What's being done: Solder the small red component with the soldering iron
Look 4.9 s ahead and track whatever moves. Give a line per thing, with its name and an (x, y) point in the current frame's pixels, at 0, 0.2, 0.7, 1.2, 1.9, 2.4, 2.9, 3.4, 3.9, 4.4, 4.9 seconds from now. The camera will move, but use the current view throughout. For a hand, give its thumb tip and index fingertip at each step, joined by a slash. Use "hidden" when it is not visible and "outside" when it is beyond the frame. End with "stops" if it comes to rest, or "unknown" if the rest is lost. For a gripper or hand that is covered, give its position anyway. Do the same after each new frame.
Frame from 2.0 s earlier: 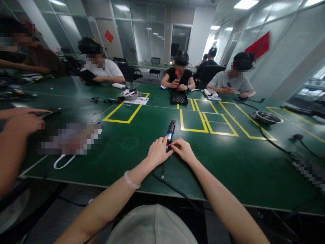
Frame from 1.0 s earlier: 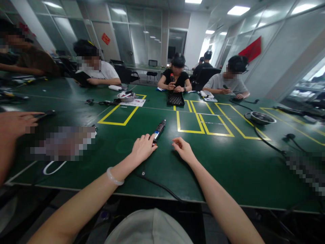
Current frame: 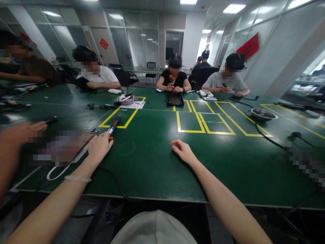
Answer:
black and blue corded soldering iron: (112, 129) (112, 129) (109, 131) (109, 131) (109, 131) (109, 131) (109, 131) (127, 132) (164, 136) (167, 137) (167, 137)
small red component: (111, 139) (111, 137) (138, 141) (168, 147) stops
left hand: (114, 140)/(110, 138) (113, 136)/(109, 137) (167, 144)/(170, 141) (169, 150)/(170, 146) (168, 150)/(167, 149) (151, 137)/(151, 136) (113, 138)/(107, 136) (132, 141)/(125, 138) (167, 149)/(164, 137) (168, 152)/(167, 141) (172, 149)/(166, 141)
right hand: (174, 147)/(172, 145) (174, 147)/(171, 145) (173, 143)/(171, 146) (170, 149)/(171, 147) (168, 153)/(169, 149) (170, 150)/(170, 147) (169, 150)/(170, 148) (169, 150)/(170, 148) (171, 149)/(171, 145) (169, 150)/(171, 148) (171, 146)/(170, 148)

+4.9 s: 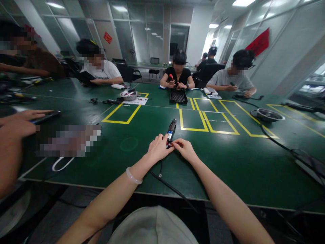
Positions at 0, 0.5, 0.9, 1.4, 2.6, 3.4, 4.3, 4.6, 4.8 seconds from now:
black and blue corded soldering iron: (170, 134) (169, 134) (155, 132) (124, 128) (118, 124) (115, 127) stops
left hand: (174, 147)/(169, 138) (171, 146)/(168, 135) (156, 143)/(153, 133) (125, 136)/(121, 129) (124, 130)/(123, 128) (171, 148)/(173, 147) (171, 148)/(173, 145) stops

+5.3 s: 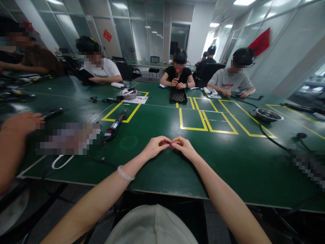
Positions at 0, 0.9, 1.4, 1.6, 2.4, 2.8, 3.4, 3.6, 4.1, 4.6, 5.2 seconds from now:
black and blue corded soldering iron: (115, 125) (116, 125) (141, 127) (155, 129) (169, 131) (168, 132) (167, 131) (160, 128) (123, 125) (113, 124) (112, 125)
small red component: (170, 144) (171, 144) (170, 145) (170, 143) (169, 143) (169, 142) (165, 141) (156, 139) (133, 135) (113, 132) (136, 125)
left hand: (169, 145)/(171, 144) (118, 134)/(111, 130) (145, 138)/(139, 132) (158, 142)/(153, 133) (170, 146)/(169, 133) (171, 144)/(168, 134) (167, 143)/(165, 132) (159, 140)/(158, 130) (124, 133)/(121, 125) (116, 132)/(111, 125) (136, 128)/(136, 125)

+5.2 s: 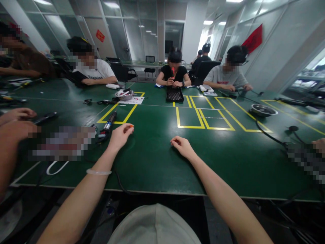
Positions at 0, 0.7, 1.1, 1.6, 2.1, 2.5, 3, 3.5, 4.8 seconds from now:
black and blue corded soldering iron: (108, 126) (108, 126) (108, 126) (108, 126) (108, 126) (108, 126) (108, 126) (108, 125) (165, 132)
small red component: (133, 126) (170, 144) stops
left hand: (133, 129)/(133, 126) (170, 148)/(171, 145) (168, 146)/(169, 144) (168, 146)/(168, 143) (167, 146)/(167, 143) (167, 147)/(167, 143) (154, 135)/(154, 128) (112, 135)/(106, 129) (167, 147)/(167, 134)
right hand: (173, 143)/(171, 143) (169, 144)/(170, 147) stops

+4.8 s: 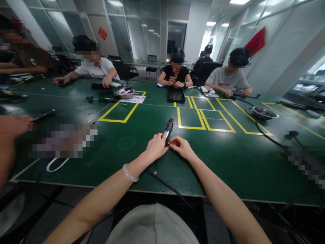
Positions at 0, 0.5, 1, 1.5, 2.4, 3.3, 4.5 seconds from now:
black and blue corded soldering iron: (167, 132) (167, 133) (166, 132) (166, 132) (138, 126) (114, 123) (112, 125)
small red component: (169, 144) (167, 143) hidden hidden hidden (113, 128) (169, 143)
left hand: (167, 147)/(168, 134) (169, 147)/(168, 135) (167, 143)/(167, 134) (167, 142)/(164, 133) (138, 135)/(134, 126) (116, 128)/(113, 127) (169, 145)/(169, 143)
right hand: (170, 146)/(171, 143) (171, 143)/(168, 144) (175, 141)/(172, 143) (175, 142)/(173, 143) (175, 142)/(173, 143) (175, 143)/(172, 144) (170, 146)/(171, 142)

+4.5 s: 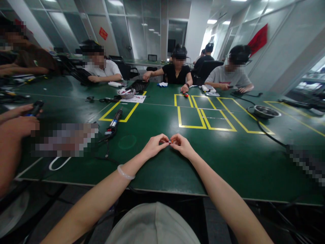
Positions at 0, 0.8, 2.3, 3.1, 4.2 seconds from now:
black and blue corded soldering iron: (113, 124) (113, 124) (146, 126) (169, 132) (169, 132)
left hand: (169, 144)/(169, 142) (169, 145)/(169, 142) (149, 136)/(143, 131) (168, 146)/(167, 134) (171, 144)/(167, 135)
right hand: (171, 145)/(171, 141) (171, 146)/(171, 144) (172, 144)/(172, 142) (170, 144)/(171, 141) (175, 138)/(174, 140)

